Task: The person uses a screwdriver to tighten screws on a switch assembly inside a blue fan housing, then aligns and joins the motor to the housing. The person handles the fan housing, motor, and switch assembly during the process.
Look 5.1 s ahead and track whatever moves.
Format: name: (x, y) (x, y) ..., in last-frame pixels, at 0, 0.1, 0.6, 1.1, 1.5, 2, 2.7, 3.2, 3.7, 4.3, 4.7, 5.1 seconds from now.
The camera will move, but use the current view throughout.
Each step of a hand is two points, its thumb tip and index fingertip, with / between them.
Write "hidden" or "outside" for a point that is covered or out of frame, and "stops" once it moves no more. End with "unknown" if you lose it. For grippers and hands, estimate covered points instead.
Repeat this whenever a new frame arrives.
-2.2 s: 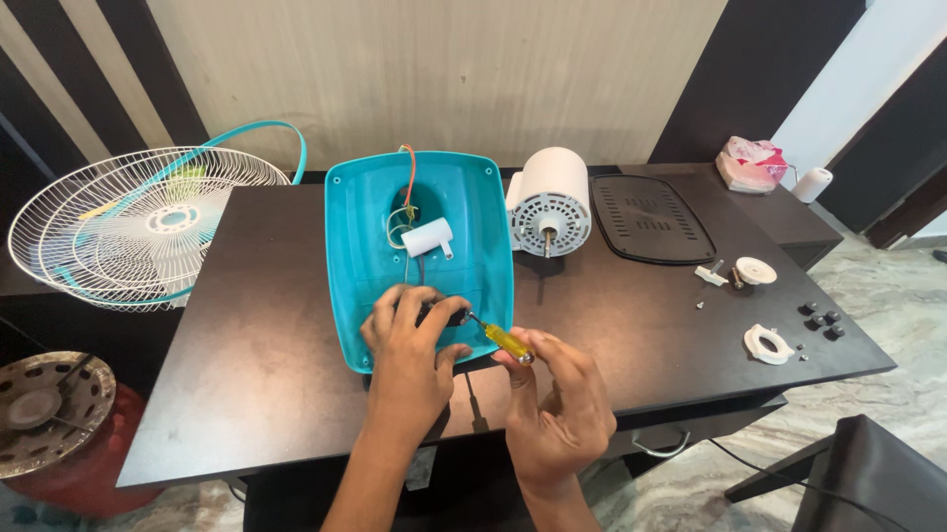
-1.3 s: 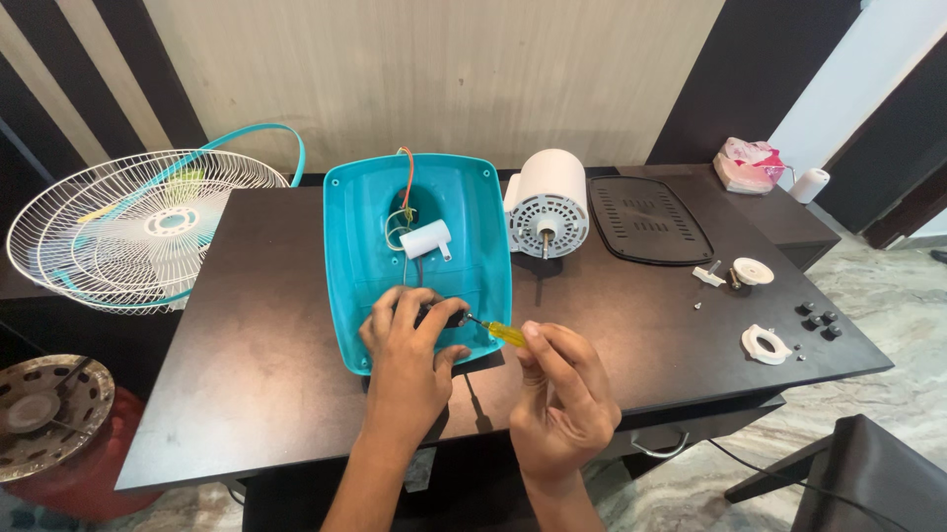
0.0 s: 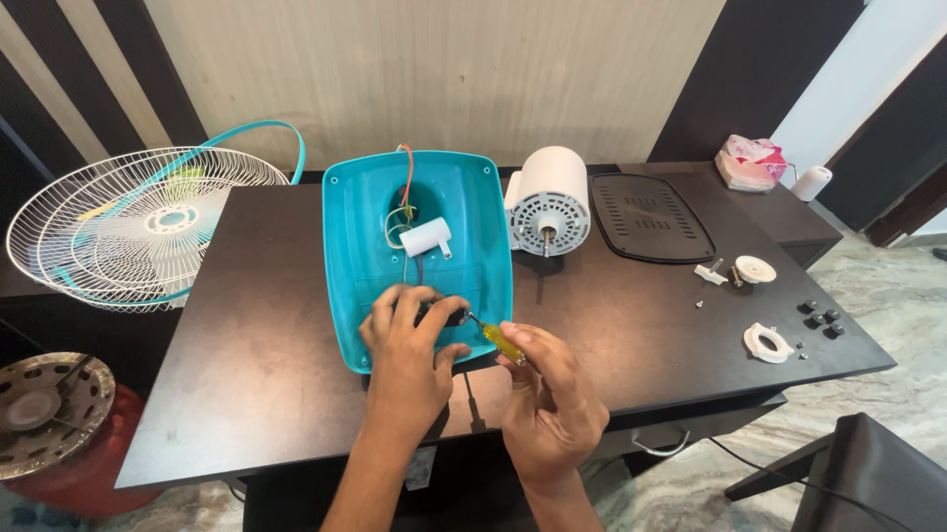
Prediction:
yellow-handled screwdriver: (499, 338) (497, 337) (501, 337) (489, 333) (504, 331) (505, 330) (509, 331) (534, 315) (519, 324) (532, 346) (536, 346) (636, 330)
small metal screw: hidden hidden hidden hidden hidden hidden hidden hidden hidden (506, 323) (509, 329) (601, 308)
left hand: (467, 354)/(463, 308) (467, 354)/(463, 308) (466, 354)/(464, 307) (468, 353)/(464, 307) (465, 353)/(464, 307) (479, 351)/(466, 307) (471, 325)/(471, 311) (470, 324)/(470, 312) (484, 322)/(469, 314) (499, 338)/(496, 330) (497, 344)/(501, 334) (514, 357)/(500, 338)
right hand: (507, 349)/(521, 327) (507, 347)/(515, 328) (516, 345)/(524, 324) (486, 354)/(495, 331) (515, 340)/(537, 327) (509, 338)/(526, 314) (518, 342)/(529, 313) (531, 317)/(529, 298) (504, 323)/(505, 309) (508, 327)/(497, 331) (514, 327)/(502, 334) (609, 308)/(604, 309)

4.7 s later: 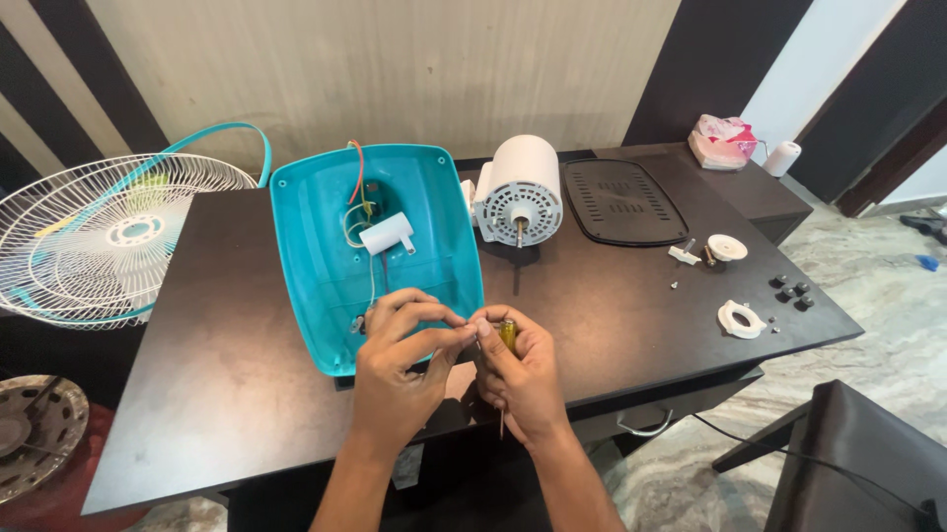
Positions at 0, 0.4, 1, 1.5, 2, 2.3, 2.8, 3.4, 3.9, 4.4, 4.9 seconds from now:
yellow-handled screwdriver: (507, 340) (609, 318) (695, 287) (703, 288) (612, 320) (531, 330) stops
blue fan base housing: (377, 256) (375, 254) (372, 256) (373, 258) (372, 256) (372, 254) (388, 262) (388, 262) (395, 267) (399, 265) (396, 279)
small metal screw: (472, 325) (567, 300) (675, 287) stops
left hand: (467, 341)/(469, 331) (484, 353)/(468, 334) (484, 352)/(469, 340) (483, 352)/(469, 343) (479, 352)/(465, 342) (459, 328)/(442, 326) (432, 314)/(419, 305) (220, 146)/(270, 137) (314, 203)/(340, 213) (310, 198)/(353, 206) (286, 183)/(343, 195)
right hand: (484, 322)/(474, 330) (581, 297)/(577, 298) (681, 280)/(689, 279) (684, 276)/(695, 275) (635, 252)/(602, 251) (566, 274)/(531, 289) (555, 278)/(530, 303) stops

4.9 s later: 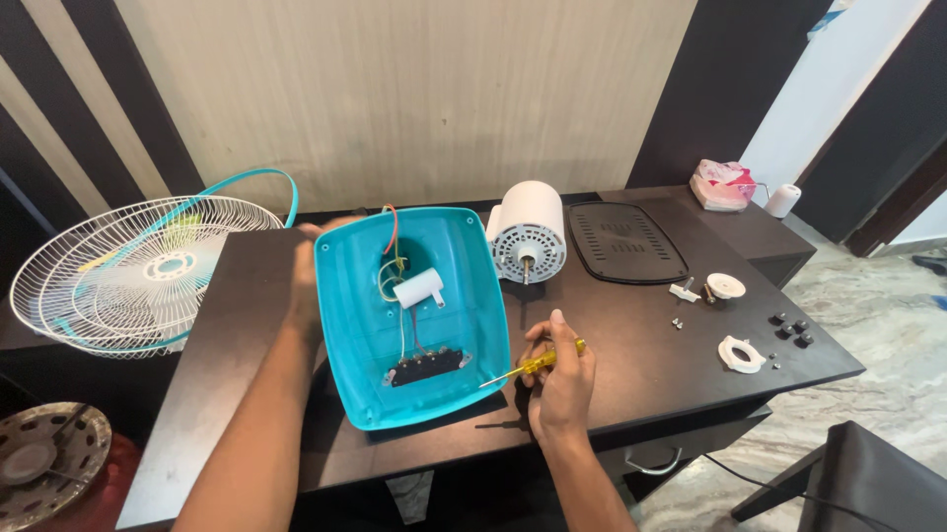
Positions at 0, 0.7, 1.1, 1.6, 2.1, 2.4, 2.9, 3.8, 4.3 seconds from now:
yellow-handled screwdriver: (537, 362) (575, 304) (546, 276) (497, 307) (490, 306) (487, 309) (478, 310) stops
blue fan base housing: (411, 315) (398, 314) stops
left hand: (311, 226)/(362, 236) (432, 316)/(417, 278) (428, 328)/(416, 277) (393, 322)/(394, 290) (431, 328)/(417, 323) (448, 339)/(433, 337) (449, 335)/(430, 320) (453, 336)/(440, 330) (454, 335)/(442, 337)
right hand: (561, 315)/(532, 337) (612, 289)/(591, 301) (573, 275)/(552, 271) (515, 297)/(500, 297) (501, 295)/(494, 292) (495, 297)/(489, 295) (478, 301)/(478, 297) (473, 302)/(478, 297) (451, 306)/(504, 285)

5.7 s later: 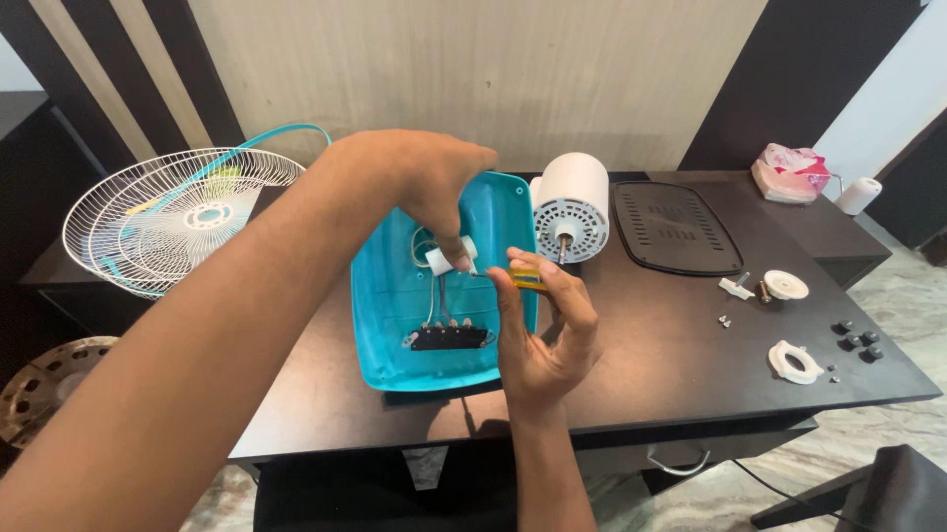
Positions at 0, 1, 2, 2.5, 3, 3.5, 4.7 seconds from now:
yellow-handled screwdriver: (522, 278) (528, 271) (507, 274) (488, 278) (496, 277) (501, 272) (502, 292)
right hand: (495, 274)/(545, 265) (512, 274)/(559, 259) (489, 276)/(521, 257) (468, 291)/(488, 272) (489, 280)/(500, 261) (500, 281)/(516, 258) (467, 268)/(476, 267)

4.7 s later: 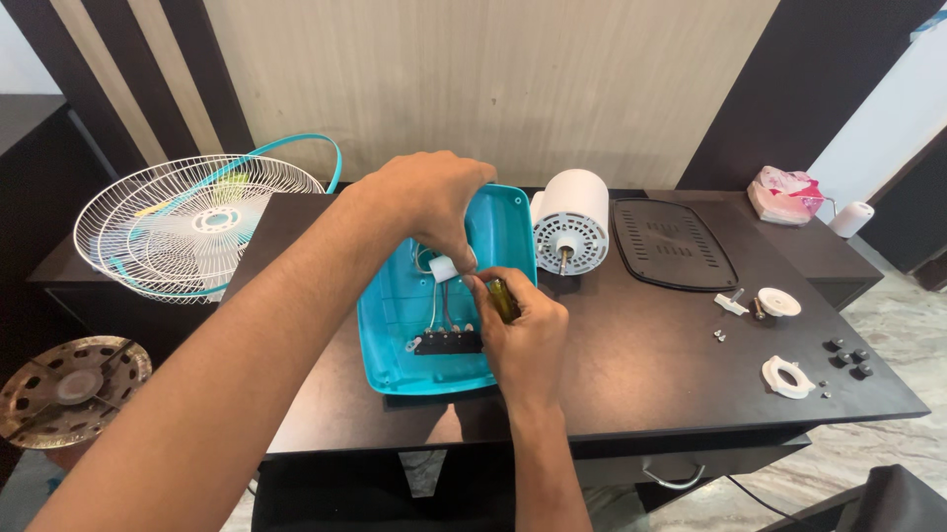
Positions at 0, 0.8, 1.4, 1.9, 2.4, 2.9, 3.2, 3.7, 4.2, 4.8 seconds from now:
yellow-handled screwdriver: (503, 301) (502, 303) (501, 301) (676, 328) (786, 364) (752, 348) (754, 349) (756, 349) (765, 367) (566, 295)
small metal screw: (469, 276) (469, 276) (474, 277) (638, 296) (749, 349) (723, 344) stops
right hand: (470, 277)/(479, 276) (471, 283)/(473, 278) (477, 281)/(483, 277) (641, 299)/(649, 302) (751, 352)/(764, 345) (725, 348)/(738, 341) (723, 350)/(737, 344) (720, 349)/(736, 343) (737, 352)/(751, 346) (522, 281)/(529, 275)

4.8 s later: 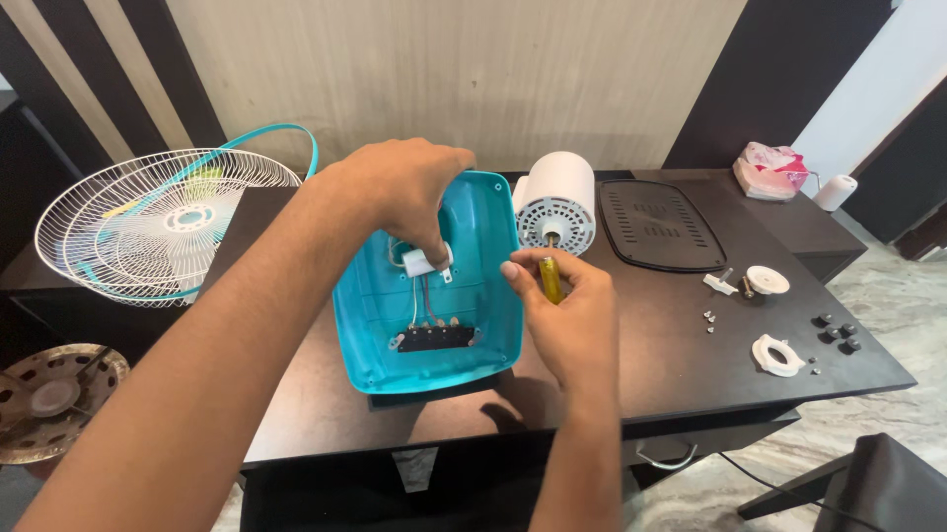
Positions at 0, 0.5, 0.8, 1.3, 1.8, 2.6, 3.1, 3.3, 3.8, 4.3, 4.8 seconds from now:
yellow-handled screwdriver: (550, 281) (538, 310) (498, 326) (503, 319) (571, 320) (674, 323) (672, 317) (685, 317) (687, 319) (703, 318) (685, 263)
blue fan base housing: (428, 285) (425, 282) (356, 287) (323, 285) (390, 297) (521, 334) (517, 330) (529, 332) (534, 347) (549, 356) (588, 352)
white fan motor: (556, 204) (556, 204) (556, 204) (556, 204) (556, 204) (556, 204) (552, 198) (560, 192) (555, 202) (546, 186) (388, 146)
left hand: (431, 269)/(451, 188) (461, 214)/(432, 91) (316, 307)/(236, 277) (274, 339)/(252, 311) (352, 367)/(323, 310) (485, 178)/(474, 163) (506, 234)/(503, 169) (526, 247)/(554, 148) (557, 230)/(594, 175) (561, 196)/(561, 153) (356, 136)/(345, 96)
right hand: (506, 268)/(512, 262) (491, 298)/(501, 278) (436, 331)/(445, 297) (454, 310)/(449, 292) (507, 306)/(493, 284) (629, 299)/(637, 291) (631, 297)/(638, 289) (641, 298)/(648, 289) (644, 303)/(654, 292) (660, 303)/(668, 292) (647, 262)/(649, 261)

